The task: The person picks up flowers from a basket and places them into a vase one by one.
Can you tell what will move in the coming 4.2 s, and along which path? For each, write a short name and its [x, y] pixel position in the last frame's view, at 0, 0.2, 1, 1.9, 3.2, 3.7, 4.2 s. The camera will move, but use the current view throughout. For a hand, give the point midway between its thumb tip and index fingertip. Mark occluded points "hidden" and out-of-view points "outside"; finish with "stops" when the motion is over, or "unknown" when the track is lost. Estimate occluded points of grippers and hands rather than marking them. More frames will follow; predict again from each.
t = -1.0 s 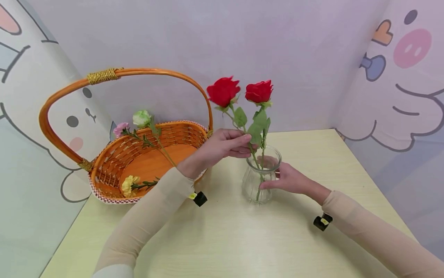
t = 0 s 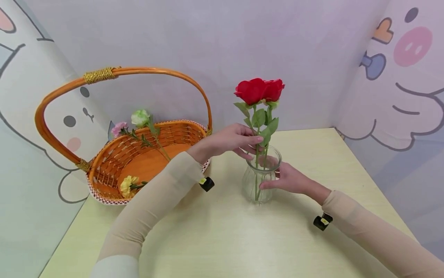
left hand: [263, 144] [265, 145] [269, 145] [261, 141] [203, 132] [176, 121] [150, 118]

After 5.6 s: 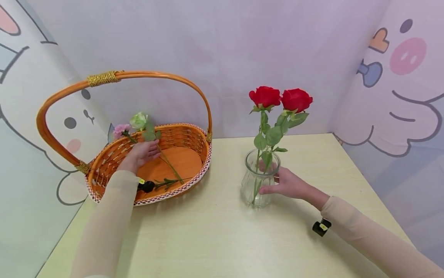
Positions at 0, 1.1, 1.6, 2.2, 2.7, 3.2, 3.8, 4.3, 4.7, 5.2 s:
pale green rose: [154, 141] [155, 141] [156, 140] [157, 140] [149, 125] [158, 123] [167, 127] [176, 130] [189, 130] [193, 127]
left hand: [154, 141] [160, 147] [160, 147] [159, 142] [151, 127] [156, 122] [168, 130] [174, 130] [180, 130] [188, 128]

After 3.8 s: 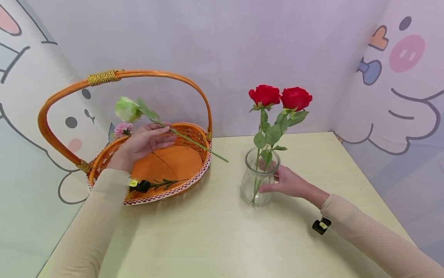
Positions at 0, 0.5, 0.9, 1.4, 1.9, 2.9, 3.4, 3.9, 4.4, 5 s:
pale green rose: [162, 125] [168, 126] [175, 125] [179, 123] [185, 123] [195, 128] [213, 121] [223, 118] [236, 125] [245, 131]
left hand: [168, 129] [174, 129] [180, 129] [188, 127] [197, 131] [212, 137] [228, 124] [234, 115] [246, 122] [255, 132]

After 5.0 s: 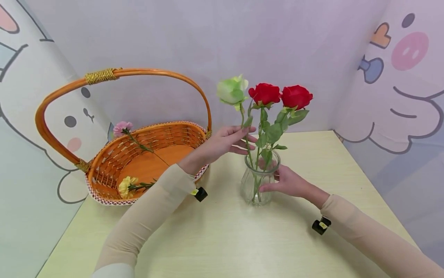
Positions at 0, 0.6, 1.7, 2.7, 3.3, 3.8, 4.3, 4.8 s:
left hand: [254, 131] [255, 137] [250, 142] [226, 141] [177, 135] [150, 140] [147, 151] [151, 151]

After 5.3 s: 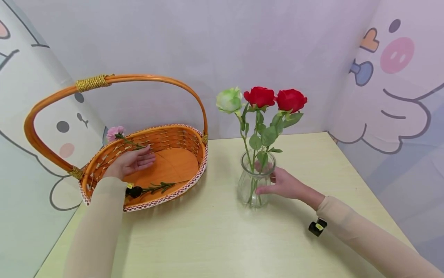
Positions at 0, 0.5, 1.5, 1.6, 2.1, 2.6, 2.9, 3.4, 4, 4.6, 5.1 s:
pink carnation: [135, 145] [138, 144] [135, 142] [136, 142] [134, 138] [135, 133] [135, 127] [135, 125] [139, 121] [163, 118] [185, 120]
left hand: [147, 149] [146, 148] [148, 150] [147, 150] [147, 147] [149, 139] [152, 135] [151, 132] [151, 127] [178, 125] [204, 131]

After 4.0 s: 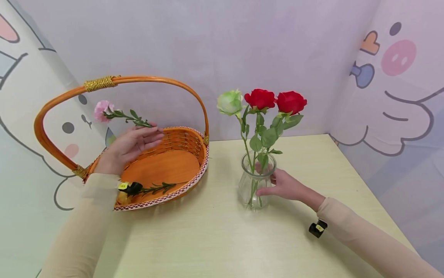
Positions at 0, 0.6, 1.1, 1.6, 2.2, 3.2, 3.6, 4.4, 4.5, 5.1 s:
pink carnation: [142, 122] [165, 119] [187, 121] [210, 131] [220, 133] [229, 137] [230, 139] [223, 144] stops
left hand: [154, 128] [179, 126] [205, 132] [229, 148] [240, 149] [245, 148] [243, 147] [225, 159] [222, 162] [168, 170]

